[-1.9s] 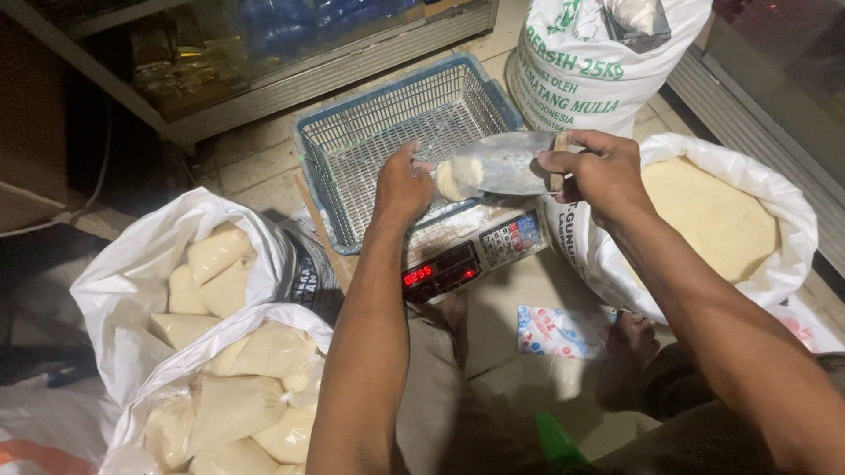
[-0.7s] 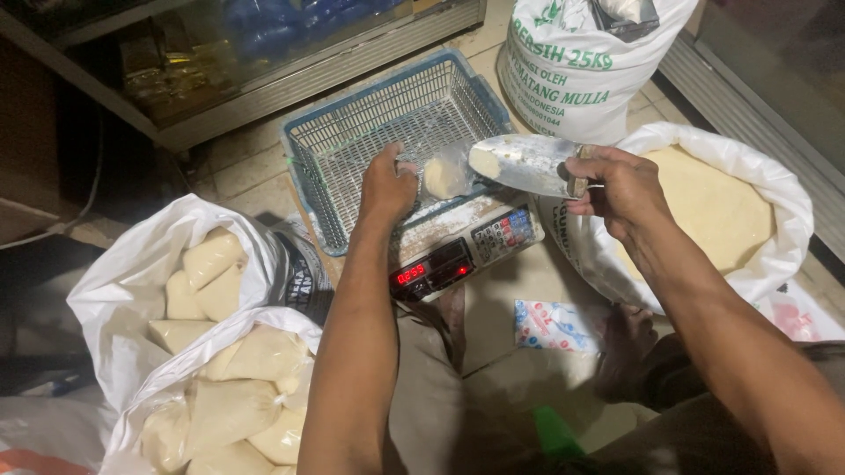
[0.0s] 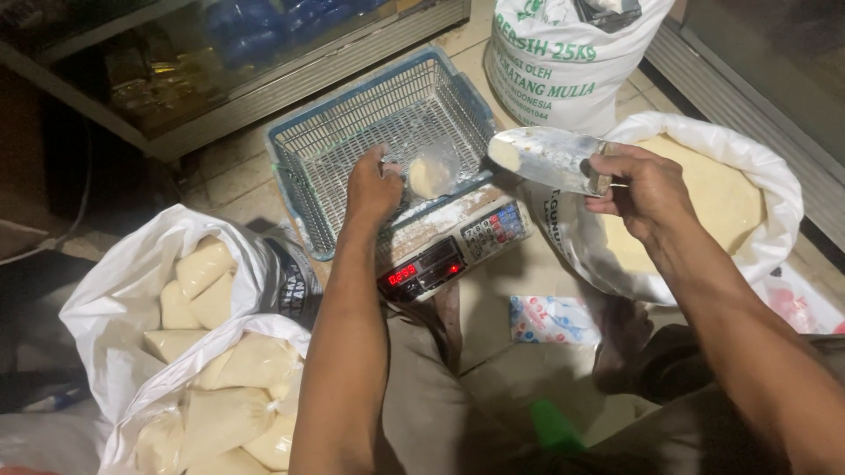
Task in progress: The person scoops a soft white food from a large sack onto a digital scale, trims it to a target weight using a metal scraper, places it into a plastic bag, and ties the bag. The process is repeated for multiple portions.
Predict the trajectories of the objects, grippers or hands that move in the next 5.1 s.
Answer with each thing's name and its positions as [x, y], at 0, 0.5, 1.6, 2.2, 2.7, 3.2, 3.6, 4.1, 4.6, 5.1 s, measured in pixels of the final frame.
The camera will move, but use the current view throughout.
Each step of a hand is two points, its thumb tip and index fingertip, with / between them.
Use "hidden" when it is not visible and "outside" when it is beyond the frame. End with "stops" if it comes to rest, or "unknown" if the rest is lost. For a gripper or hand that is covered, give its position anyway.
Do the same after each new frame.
metal scoop: [552, 158] [636, 174] [649, 183] [492, 155] [443, 165] [477, 161] [494, 156] [497, 156] [507, 159] [557, 159]
small clear plastic bag of pale granules: [428, 175] [425, 177] [417, 174] [418, 177] [411, 180] [418, 178] [423, 176] stops
left hand: [392, 174]/[386, 147] [395, 175]/[388, 145] [377, 168]/[367, 152] [391, 178]/[388, 156] [394, 179]/[394, 154] [384, 172]/[382, 147] [381, 173]/[376, 149] [380, 174]/[374, 150] [381, 174]/[375, 150] [387, 166]/[381, 147]
right hand: [592, 160]/[598, 151] [672, 184]/[676, 183] [672, 189]/[693, 169] [516, 151]/[534, 120] [459, 164]/[470, 131] [499, 152]/[516, 137] [521, 150]/[540, 137] [527, 150]/[542, 138] [539, 155]/[552, 144] [595, 160]/[606, 154]

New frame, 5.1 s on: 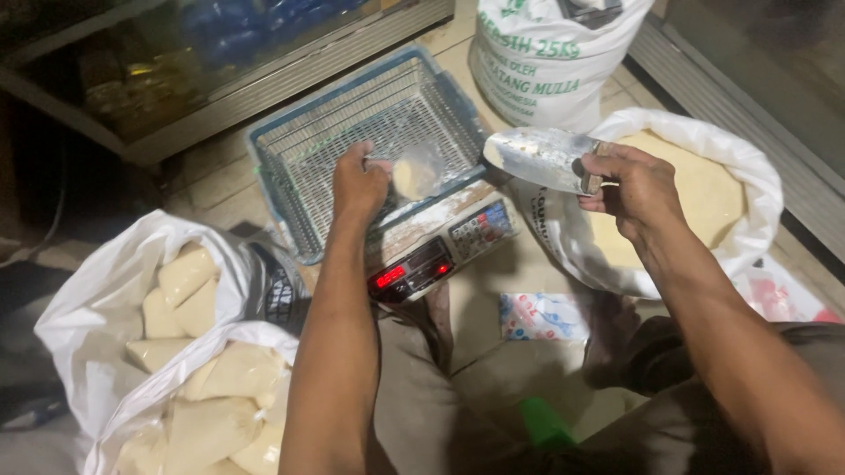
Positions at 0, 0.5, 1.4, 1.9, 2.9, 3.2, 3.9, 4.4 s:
metal scoop: [547, 158] [646, 180] [667, 205] [522, 162] [448, 166] [469, 162] [487, 157] [499, 159]
right hand: [584, 159]/[594, 152] [676, 185]/[693, 181] [681, 208]/[699, 191] [553, 161]/[578, 133] [468, 158]/[492, 136] [490, 156]/[514, 137] [514, 153]/[543, 138] [535, 156]/[553, 144]

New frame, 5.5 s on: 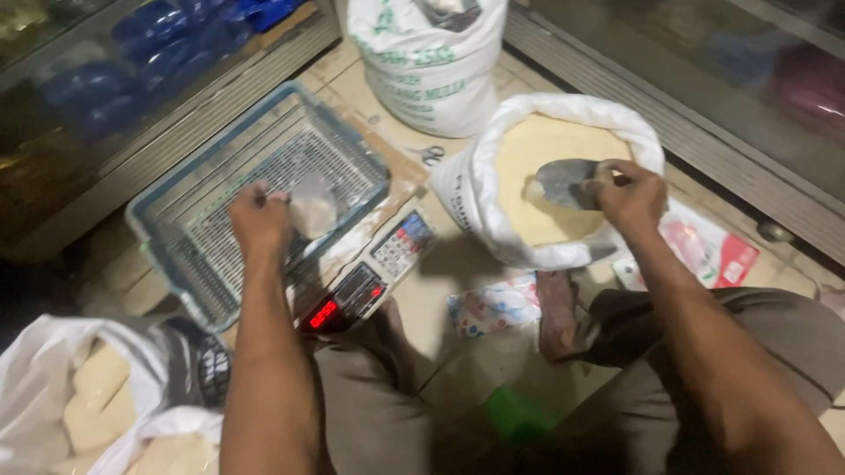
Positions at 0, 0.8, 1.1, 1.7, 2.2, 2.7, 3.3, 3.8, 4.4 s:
metal scoop: [572, 183] [453, 160] [370, 179] [271, 218] [290, 219] [338, 195] [355, 194] [379, 188] [482, 166]
left hand: [282, 198]/[266, 187] [254, 212]/[241, 203] [251, 232]/[234, 207] [284, 231]/[280, 209] [279, 232]/[274, 207] [267, 223]/[258, 202] [265, 222]/[258, 203] [262, 216]/[255, 198] [269, 210]/[256, 191]
right hand: [596, 182]/[605, 165] [486, 153]/[506, 124] [428, 162]/[443, 128] [344, 197]/[345, 158] [350, 191]/[365, 160] [392, 172]/[416, 150] [414, 172]/[426, 158] [434, 169]/[446, 157] [521, 162]/[532, 161]

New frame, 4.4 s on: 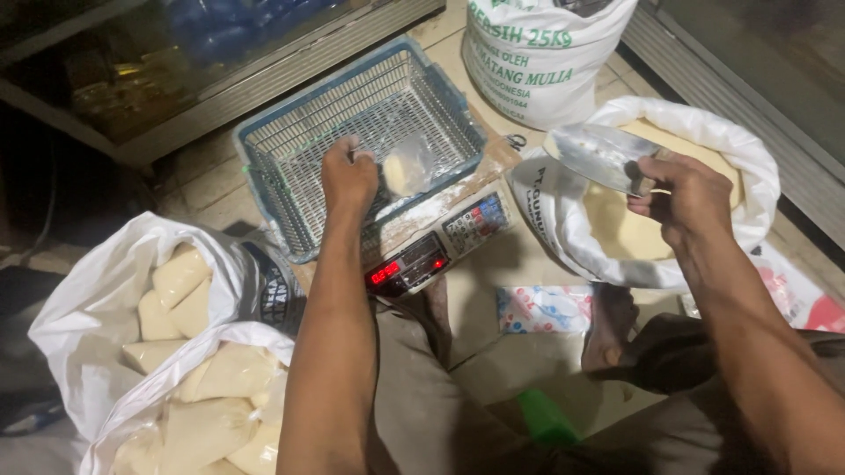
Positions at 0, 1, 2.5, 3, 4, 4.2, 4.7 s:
metal scoop: [605, 157] [640, 238] [662, 237] stops
left hand: [366, 158]/[356, 137] [370, 145]/[360, 133] [408, 155]/[398, 145] [399, 152]/[375, 111] [391, 153]/[389, 156] [383, 177]/[382, 169] [371, 149]/[379, 148]
right hand: [634, 164]/[646, 165] [646, 250]/[639, 237] [397, 160]/[401, 158] [394, 154]/[379, 142] [404, 148]/[398, 142] [407, 141]/[395, 129] [411, 165]/[387, 152]

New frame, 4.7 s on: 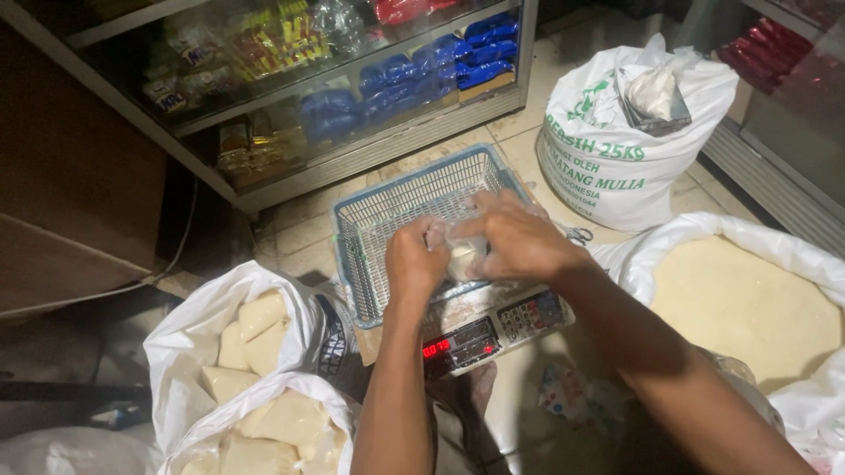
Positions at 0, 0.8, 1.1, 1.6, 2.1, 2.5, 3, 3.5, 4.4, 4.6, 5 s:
small clear plastic bag of pale granules: [463, 257] [470, 256] [473, 259] [465, 257] [479, 255] [459, 244] [472, 245] [510, 297] [523, 302] [506, 306] [447, 372]
left hand: [440, 236]/[447, 236] [470, 236]/[460, 220] [470, 259]/[467, 273] [462, 250]/[469, 257] [465, 206]/[478, 220] [421, 199]/[439, 205] [421, 197]/[444, 210] [522, 273]/[530, 281] [520, 297]/[507, 308] [498, 306]/[488, 314] [481, 331]/[478, 335]
right hand: [473, 257]/[454, 242] [464, 257]/[470, 254] [474, 253]/[475, 250] [467, 244]/[451, 246] [471, 204]/[461, 211] [473, 259]/[480, 231] [479, 278]/[480, 243] [523, 241]/[516, 205] [530, 292]/[505, 284] [536, 294]/[501, 289] [536, 296]/[518, 292]

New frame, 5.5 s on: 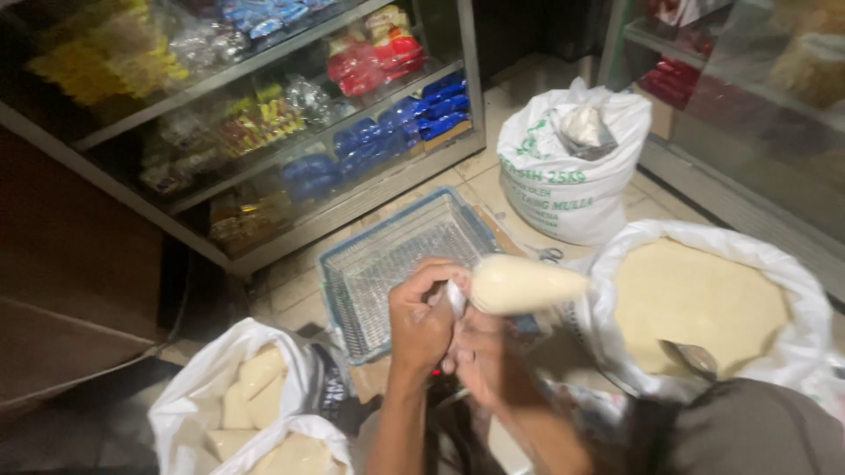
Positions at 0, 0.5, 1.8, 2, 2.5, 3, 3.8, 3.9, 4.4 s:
small clear plastic bag of pale granules: [518, 284] [418, 260] [437, 272] [445, 280] [454, 283] stops
left hand: [459, 281]/[467, 278] [412, 240]/[414, 235] [436, 266]/[443, 258] [438, 261]/[440, 249] [451, 264]/[443, 251] [448, 262]/[448, 252] [445, 261]/[458, 257] [444, 262]/[456, 260] [448, 269]/[454, 276]
right hand: [455, 337]/[464, 342] [423, 243]/[419, 246] [440, 256]/[431, 246] [437, 262]/[451, 244] [459, 268]/[466, 248] [456, 274]/[449, 266] [454, 260]/[457, 263] [455, 259]/[458, 263] [458, 253]/[463, 256]

